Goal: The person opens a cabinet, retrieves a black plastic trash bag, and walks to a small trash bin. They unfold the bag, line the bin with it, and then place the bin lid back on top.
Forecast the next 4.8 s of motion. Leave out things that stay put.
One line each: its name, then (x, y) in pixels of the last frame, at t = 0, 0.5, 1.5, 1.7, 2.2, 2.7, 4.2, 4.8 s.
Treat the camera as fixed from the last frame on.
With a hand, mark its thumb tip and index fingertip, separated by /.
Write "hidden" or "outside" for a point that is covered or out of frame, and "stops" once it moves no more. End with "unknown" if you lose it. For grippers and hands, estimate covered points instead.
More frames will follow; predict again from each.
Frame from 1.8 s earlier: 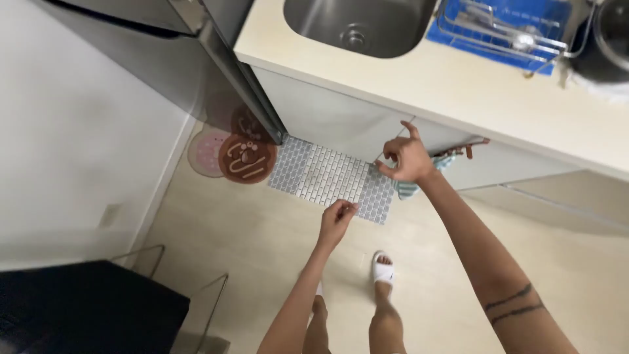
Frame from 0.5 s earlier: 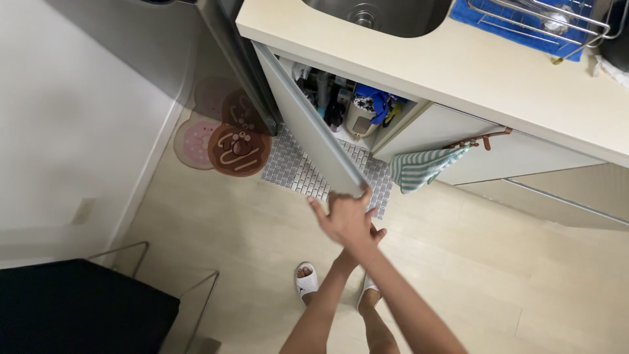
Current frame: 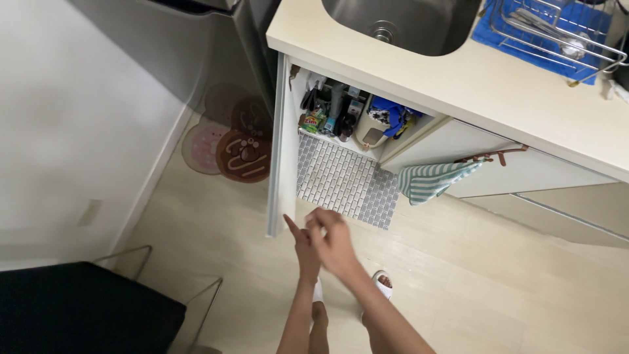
white cabinet door: (283, 146) (366, 81) stops
roll of black trash bags: hidden hidden (363, 81) (363, 81) (359, 82) (369, 101) (366, 144) (397, 125)
empty black trash bag: hidden hidden hidden hidden hidden hidden (353, 137) (363, 121)
left hand: (309, 228)/(288, 215) (325, 209)/(303, 196) (362, 95)/(360, 94) (360, 89)/(355, 91) (353, 91)/(352, 92) (364, 110)/(361, 109) (350, 141)/(345, 137) (338, 116)/(336, 115)
right hand: (311, 220)/(307, 215) (366, 192)/(362, 186) (384, 128)/(382, 122) (384, 127)/(382, 123) (383, 130)/(381, 130) (381, 126)/(377, 126) (362, 152)/(372, 148) (391, 124)/(397, 122)

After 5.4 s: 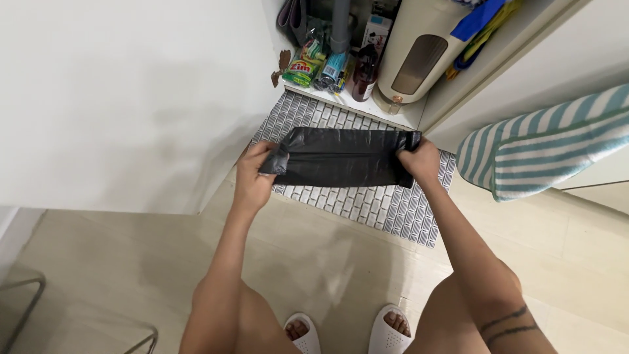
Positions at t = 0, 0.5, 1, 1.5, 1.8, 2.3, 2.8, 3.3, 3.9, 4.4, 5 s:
roll of black trash bags: (409, 158) (415, 161) (424, 153) (425, 177) (431, 171) (424, 171) (379, 187) (394, 168) (402, 108) (399, 106) (386, 106)
empty black trash bag: (334, 157) (316, 158) (306, 166) (315, 199) (330, 203) (330, 199) (317, 217) (321, 209) (334, 217) (330, 212) (323, 205)
left hand: (283, 158)/(283, 151) (247, 147)/(245, 141) (216, 157)/(215, 143) (368, 193)/(370, 173) (361, 165)/(350, 175) (349, 149)/(349, 164) (365, 159)/(357, 171) (341, 163)/(333, 175) (332, 178)/(319, 192) (323, 176)/(312, 190) (318, 181)/(314, 180)
right hand: (401, 152)/(410, 147) (412, 157)/(416, 149) (413, 146)/(410, 146) (407, 167)/(393, 154) (411, 154)/(415, 163) (405, 148)/(406, 161) (378, 173)/(377, 178) (408, 154)/(402, 161) (408, 107)/(402, 110) (398, 126)/(402, 121) (369, 141)/(375, 128)

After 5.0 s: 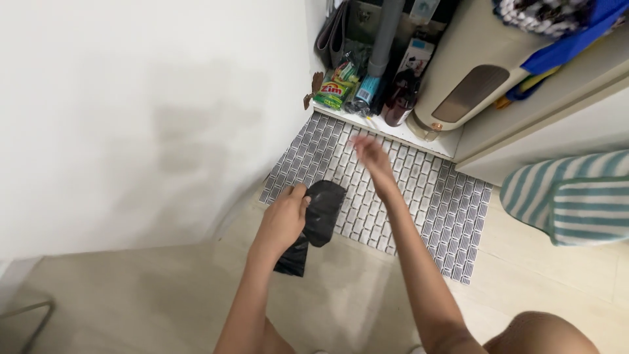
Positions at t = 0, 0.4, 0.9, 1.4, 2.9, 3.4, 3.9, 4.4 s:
white cabinet door: (152, 120) (152, 120) (182, 109) (263, 163) (243, 172) stops
empty black trash bag: (314, 222) (308, 214) (316, 230) (294, 247) (306, 212) (281, 281) outside hidden
left hand: (307, 198)/(302, 197) (293, 218)/(275, 217) (194, 216)/(167, 213) (288, 289)/(276, 289) (317, 225)/(307, 211) (290, 287)/(282, 280) outside unknown
right hand: (354, 150)/(358, 136) (334, 206)/(343, 205) (346, 220)/(353, 216) (348, 276)/(350, 266) (345, 186)/(349, 182) (285, 299)/(291, 290) outside unknown

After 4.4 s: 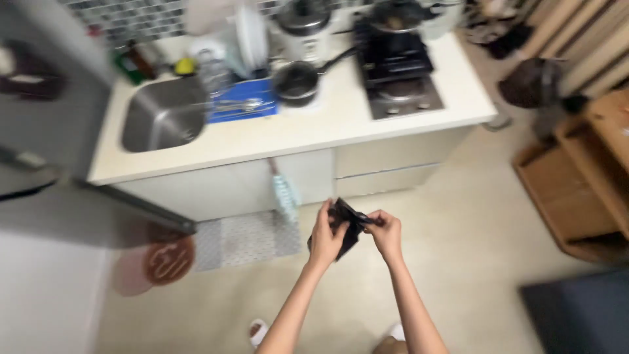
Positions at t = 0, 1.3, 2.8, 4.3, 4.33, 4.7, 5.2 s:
empty black trash bag: (344, 226) (519, 77) outside outside outside outside outside
left hand: (347, 213)/(333, 191) (519, 71)/(517, 62) outside outside outside outside (430, 2)/(431, 9)
right hand: (364, 220)/(366, 220) (514, 75)/(520, 72) outside outside outside outside outside

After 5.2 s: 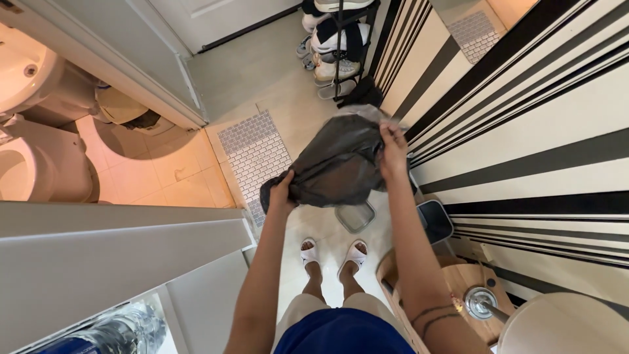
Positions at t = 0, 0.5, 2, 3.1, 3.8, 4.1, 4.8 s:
empty black trash bag: (336, 162) (339, 190) (354, 153) (332, 172) (334, 121) (329, 180) (334, 161)
left hand: (289, 170)/(296, 170) (336, 174)/(329, 166) (301, 138)/(305, 126) (266, 178)/(264, 176) (257, 150)/(256, 147) (265, 173)/(257, 173) (286, 157)/(279, 151)
right hand: (385, 127)/(386, 125) (343, 149)/(364, 135) (418, 166)/(432, 146) (404, 161)/(404, 155) (399, 140)/(405, 139) (398, 169)/(397, 161) (397, 193)/(399, 180)

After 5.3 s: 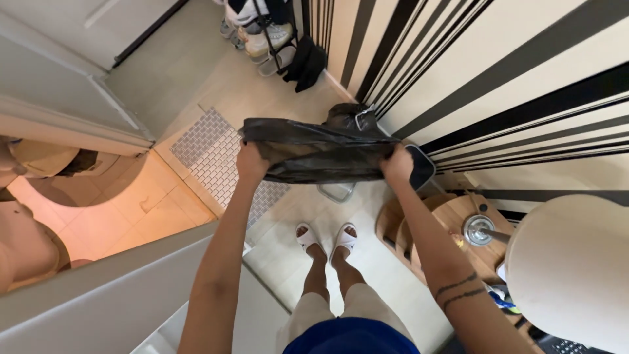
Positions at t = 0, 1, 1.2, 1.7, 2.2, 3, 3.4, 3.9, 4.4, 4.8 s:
empty black trash bag: (320, 151) (347, 153) (345, 146) (348, 139) (349, 144) (361, 144) stops
full tied black garbage bag: (351, 121) (351, 121) (351, 121) (351, 121) (351, 121) (349, 103) (349, 101) (344, 93) (336, 84) (338, 87)
left hand: (266, 160)/(254, 145) (311, 130)/(315, 118) (321, 134)/(327, 120) (350, 147)/(354, 147) (333, 103)/(334, 93) (341, 79)/(346, 76) (340, 88)/(341, 77) (330, 66)/(331, 60) (323, 56)/(326, 49) (335, 67)/(335, 61)
right hand: (376, 154)/(392, 152) (380, 189)/(384, 181) (359, 170)/(368, 166) (348, 155)/(352, 150) (350, 154)/(357, 149) (361, 154)/(365, 149) stops

